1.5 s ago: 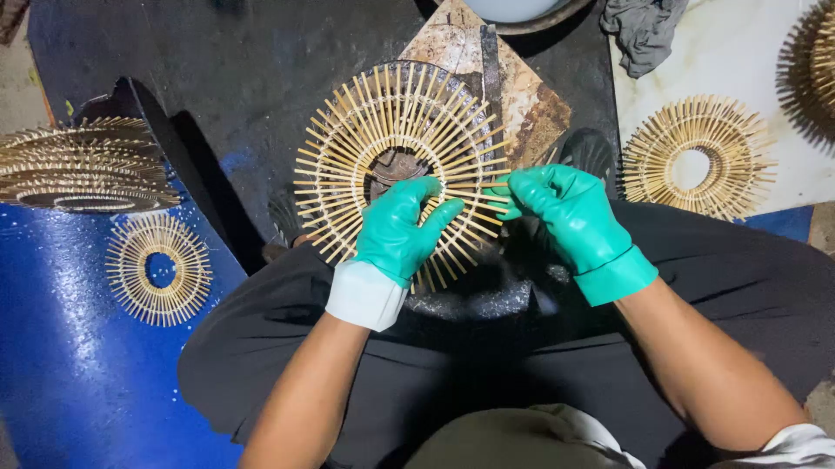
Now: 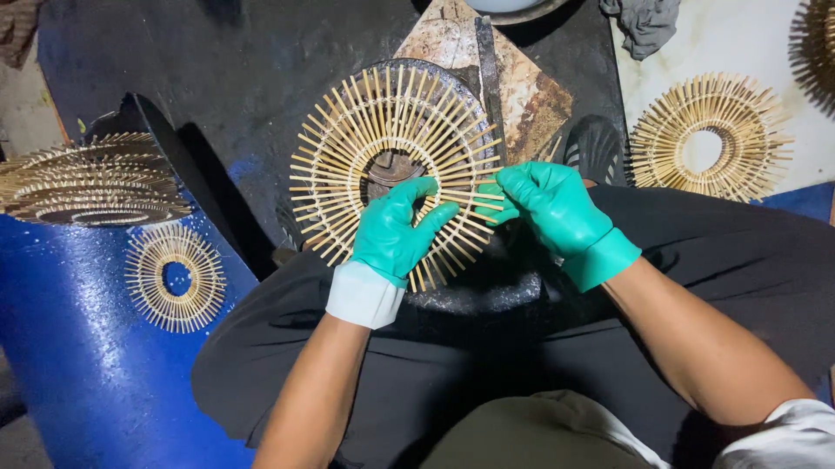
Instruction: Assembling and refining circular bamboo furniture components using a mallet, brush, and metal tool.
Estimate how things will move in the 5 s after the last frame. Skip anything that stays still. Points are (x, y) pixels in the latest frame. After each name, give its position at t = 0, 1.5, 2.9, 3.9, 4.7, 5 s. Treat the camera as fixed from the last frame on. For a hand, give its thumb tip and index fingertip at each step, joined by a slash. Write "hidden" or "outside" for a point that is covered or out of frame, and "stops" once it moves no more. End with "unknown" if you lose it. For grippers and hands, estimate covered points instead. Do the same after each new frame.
large spoked bamboo ring: (395, 177) (396, 176) (383, 163) (400, 139) (335, 186) (328, 185)
long dark metal tool: (489, 85) (489, 85) (489, 85) (489, 85) (489, 85) (536, 146)
left hand: (453, 211)/(432, 183) (456, 211)/(430, 181) (456, 202)/(418, 163) (334, 195)/(268, 175) (291, 272)/(272, 242) (288, 271)/(268, 243)
right hand: (504, 176)/(489, 186) (499, 173)/(502, 197) (507, 166)/(507, 188) (503, 158)/(486, 149) (518, 147)/(538, 145) (529, 161)/(542, 146)

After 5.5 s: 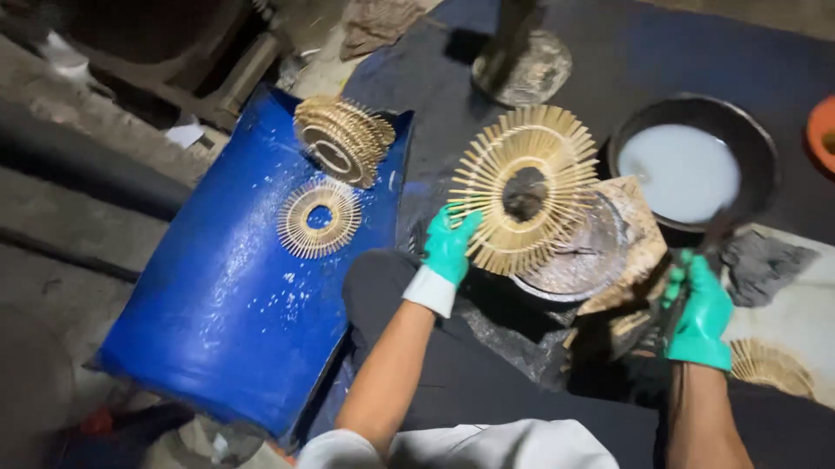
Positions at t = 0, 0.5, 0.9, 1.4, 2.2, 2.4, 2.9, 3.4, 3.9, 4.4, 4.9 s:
large spoked bamboo ring: (526, 191) (563, 181) (565, 178) (570, 173) (577, 162) (578, 164) (577, 169) (587, 174) (576, 170) stops
long dark metal tool: (691, 280) (678, 390) (663, 362) (650, 349) (657, 365) (671, 382) (649, 362) (645, 351) (645, 358) (651, 341) (657, 360)
left hand: (478, 218)/(472, 204) (496, 208)/(491, 186) (500, 206)/(494, 185) (503, 201)/(496, 177) (510, 197)/(504, 176) (512, 197)/(502, 177) (509, 195)/(499, 175) (519, 206)/(516, 179) (509, 198)/(501, 180) (510, 204)/(502, 183) (508, 198)/(502, 178)
right hand: (699, 263)/(683, 257) (669, 332)/(650, 287) (649, 312)/(634, 275) (627, 302)/(604, 278) (636, 295)/(613, 272) (634, 304)/(608, 274) (625, 302)/(600, 279) (629, 298)/(601, 273) (626, 300)/(606, 272) (638, 290)/(615, 267) (631, 300)/(607, 277)

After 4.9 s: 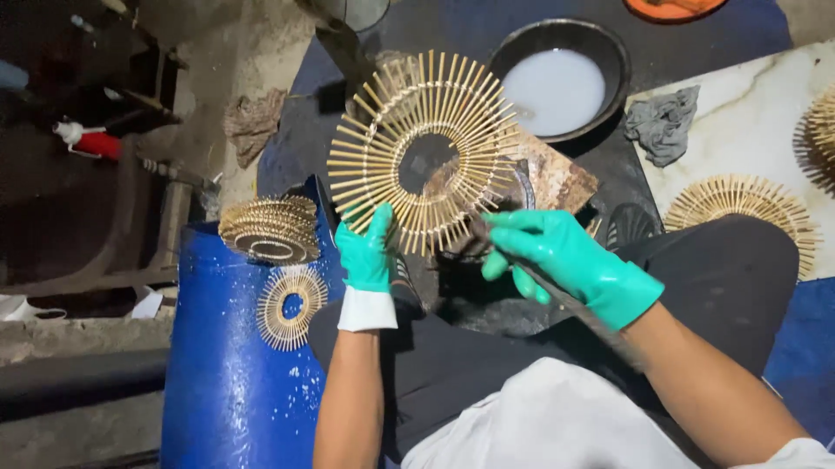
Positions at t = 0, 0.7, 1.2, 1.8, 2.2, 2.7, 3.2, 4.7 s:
long dark metal tool: (538, 276) (528, 277) (524, 265) (528, 278) (526, 272) (521, 269) (530, 281) (529, 279)
left hand: (387, 210)/(376, 197) (385, 216)/(372, 202) (402, 220)/(378, 193) (379, 213)/(367, 198) (380, 214)/(365, 201) (391, 217)/(358, 193) (374, 217)/(356, 205) (384, 223)/(368, 209)
right hand: (495, 239)/(479, 229) (489, 236)/(475, 238) (491, 230)/(474, 237) (488, 240)/(471, 232) (487, 229)/(473, 224) (489, 233)/(474, 248) (486, 238)/(472, 239) (481, 235)/(474, 247)

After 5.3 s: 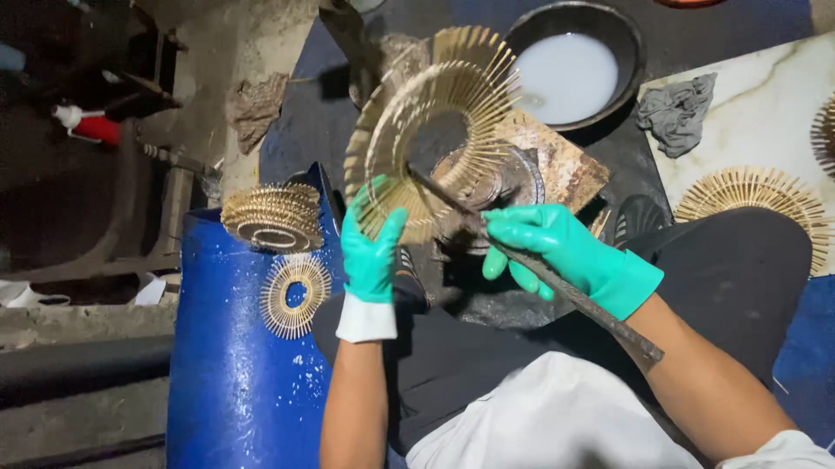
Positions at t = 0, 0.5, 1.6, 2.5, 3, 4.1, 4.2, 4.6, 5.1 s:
large spoked bamboo ring: (433, 138) (429, 155) (459, 191) (473, 212) (477, 218) (475, 217) (472, 212) (484, 214) (479, 209)
long dark metal tool: (532, 263) (549, 275) (586, 202) (554, 185) (553, 178) (518, 147) stops
round metal turntable mold: (488, 191) (488, 191) (488, 191) (488, 191) (488, 191) (471, 210) (469, 205) (481, 211) (474, 205)
left hand: (405, 211)/(380, 185) (389, 215)/(377, 201) (444, 229)/(449, 207) (438, 243)/(417, 232) (447, 259)/(427, 252) (474, 218)/(455, 206) (470, 210)/(451, 197) (472, 222)/(459, 208) (461, 226)/(444, 201)
right hand: (498, 232)/(481, 236) (498, 232)/(481, 227) (567, 151)/(551, 172) (526, 187)/(533, 188) (527, 181)/(534, 189) (469, 187)/(489, 186) (469, 189)/(489, 188) (467, 185)/(487, 183) (490, 176)/(519, 188)

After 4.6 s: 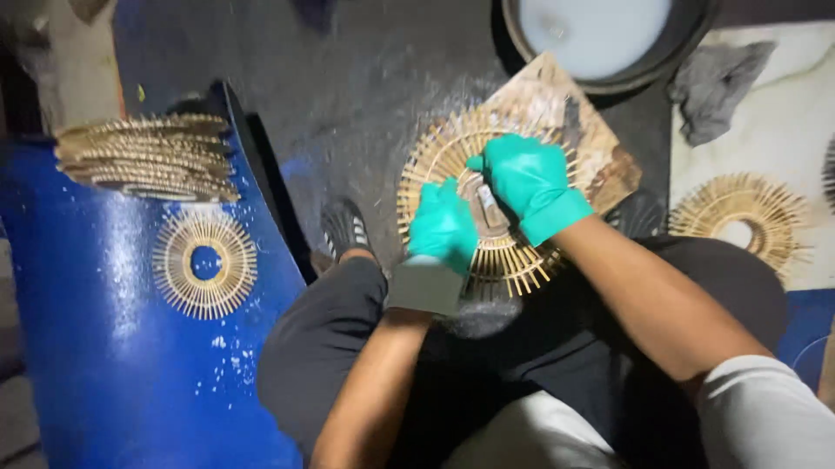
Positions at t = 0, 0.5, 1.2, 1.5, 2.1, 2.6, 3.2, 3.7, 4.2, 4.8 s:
large spoked bamboo ring: (483, 201) (484, 202) (489, 213) (489, 194) (482, 193) (474, 183) (472, 186) (479, 182) (476, 220) (488, 219)
round metal turntable mold: (487, 206) (483, 204) (489, 216) (485, 198) (482, 196) (475, 184) (470, 186) (475, 181) (485, 209) (485, 209)
left hand: (462, 202)/(446, 177) (455, 219)/(432, 173) (433, 240)/(437, 234) (437, 188)/(436, 162) (445, 194)/(439, 163) (483, 218)/(461, 162) (483, 212)/(466, 169) (488, 205)/(467, 165) (488, 216)/(454, 188) (481, 155)/(463, 147)
right hand: (471, 158)/(496, 158) (513, 163)/(541, 180) (513, 147)/(527, 157) (615, 88)/(610, 124) (520, 164)/(539, 175) (549, 184)/(542, 183) (538, 176)/(532, 186) (583, 127)/(595, 145) (509, 158)/(533, 167) (492, 154)/(508, 161)

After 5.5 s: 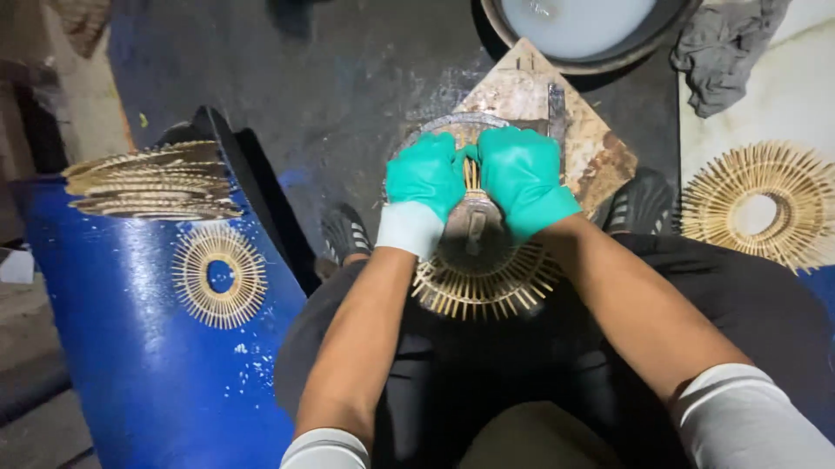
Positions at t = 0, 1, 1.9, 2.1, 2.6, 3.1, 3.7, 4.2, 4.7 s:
large spoked bamboo ring: (478, 227) (479, 213) (476, 210) (479, 212) (476, 214) (477, 217) (477, 207) (474, 205) (474, 224)
left hand: (460, 153)/(447, 151) (454, 229)/(420, 166) (472, 222)/(421, 159) (474, 220)/(418, 161) (464, 215)/(417, 157) (448, 219)/(409, 174) (458, 208)/(417, 156) (424, 193)/(384, 152) (471, 201)/(432, 154)
right hand: (468, 154)/(489, 156) (558, 157)/(588, 172) (492, 157)/(518, 164) (490, 144)/(514, 150) (504, 159)/(531, 162) (504, 140)/(528, 149) (486, 128)/(512, 132) (548, 163)/(565, 185) (483, 158)/(511, 160)

